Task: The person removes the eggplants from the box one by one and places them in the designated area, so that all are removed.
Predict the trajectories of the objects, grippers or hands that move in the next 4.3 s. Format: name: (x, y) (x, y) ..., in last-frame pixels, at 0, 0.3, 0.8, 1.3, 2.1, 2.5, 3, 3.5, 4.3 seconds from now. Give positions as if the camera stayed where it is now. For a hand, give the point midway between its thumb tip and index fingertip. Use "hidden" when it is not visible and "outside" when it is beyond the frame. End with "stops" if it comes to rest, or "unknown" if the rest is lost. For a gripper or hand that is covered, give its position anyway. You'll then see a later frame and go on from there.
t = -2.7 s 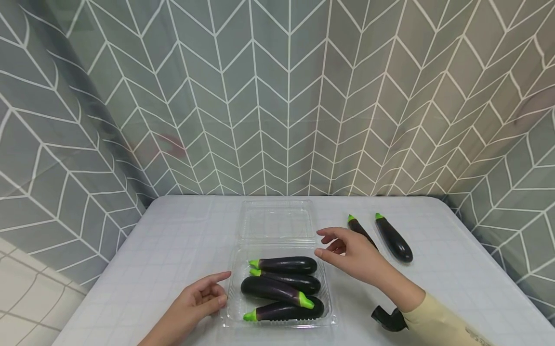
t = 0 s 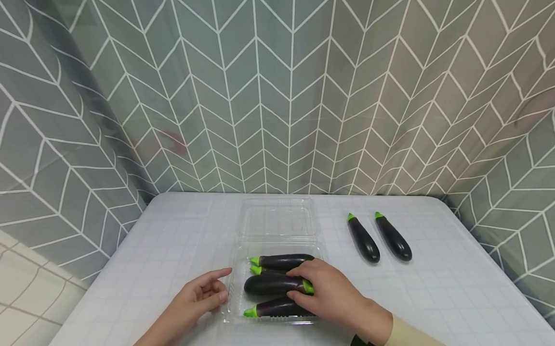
purple eggplant with green stem: (277, 285) (280, 283) (287, 276) (297, 264) (315, 261) (330, 258) (357, 244) (381, 237) (419, 230)
right hand: (285, 289) (289, 286) (293, 267) (305, 250) (320, 242) (338, 237) (364, 222) (389, 215) (423, 209)

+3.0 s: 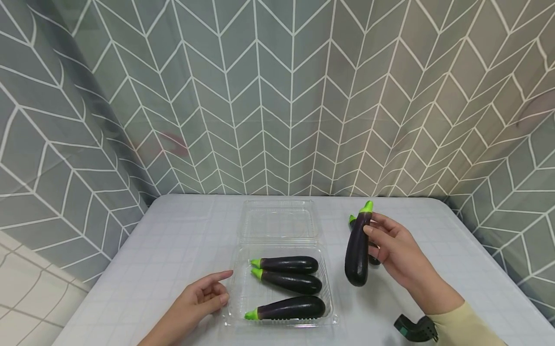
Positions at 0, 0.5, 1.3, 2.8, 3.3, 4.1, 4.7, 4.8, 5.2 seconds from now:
purple eggplant with green stem: (358, 246) (383, 239) (421, 232) (422, 239) stops
right hand: (365, 224) (390, 217) (424, 210) (420, 220) stops

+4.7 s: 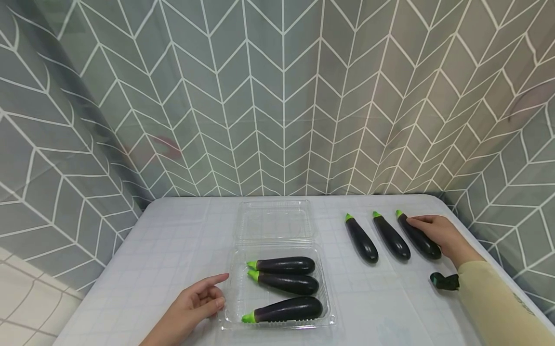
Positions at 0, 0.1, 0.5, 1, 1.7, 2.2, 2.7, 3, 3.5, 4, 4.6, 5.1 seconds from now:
right hand: (412, 222) (413, 221) (414, 221) (416, 221) (418, 220) (421, 202) (393, 203) (375, 208) (342, 221) (316, 240) (288, 268) (275, 296)

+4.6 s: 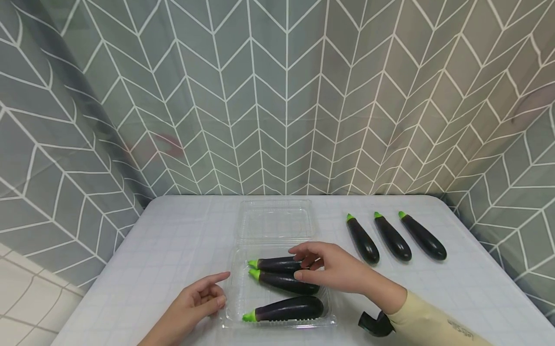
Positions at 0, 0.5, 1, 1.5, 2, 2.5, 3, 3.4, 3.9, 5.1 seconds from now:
purple eggplant with green stem: (285, 309) (285, 309) (282, 309) (283, 308) (283, 306) (279, 294) (278, 281) (288, 271) (306, 264) (345, 273)
right hand: (290, 267) (277, 296) (275, 312) (276, 316) (278, 315) (272, 301) (275, 284) (285, 267) (300, 257) (340, 262)

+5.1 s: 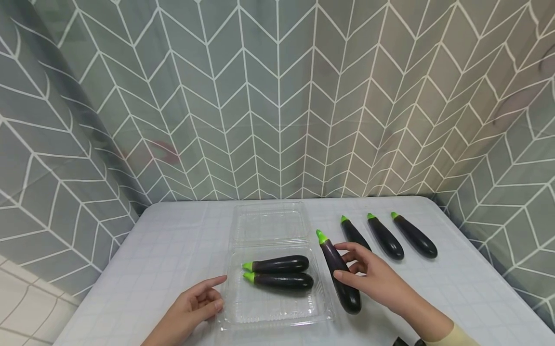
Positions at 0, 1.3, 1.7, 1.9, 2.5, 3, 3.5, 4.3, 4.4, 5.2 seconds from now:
purple eggplant with green stem: (340, 273) (375, 288) (381, 293) (383, 297) (382, 306) stops
right hand: (334, 262) (368, 274) (371, 281) (371, 282) (366, 292) stops

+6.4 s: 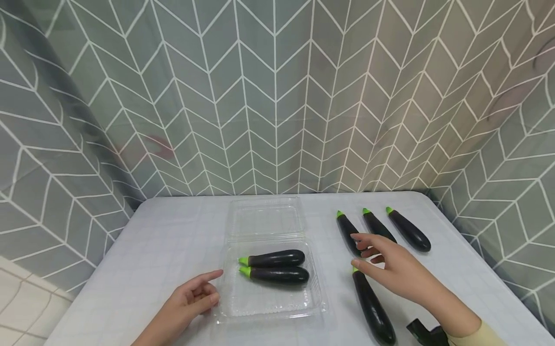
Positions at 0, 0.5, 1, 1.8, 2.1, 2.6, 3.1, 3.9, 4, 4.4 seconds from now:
purple eggplant with green stem: (276, 275) (276, 275) (276, 275) (273, 274) (273, 276) (273, 282) (272, 278) (314, 249) (320, 247) (339, 249)
right hand: (351, 251) (317, 251) (288, 257) (268, 276) (267, 282) (270, 290) (265, 282) (306, 243) (313, 242) (335, 242)

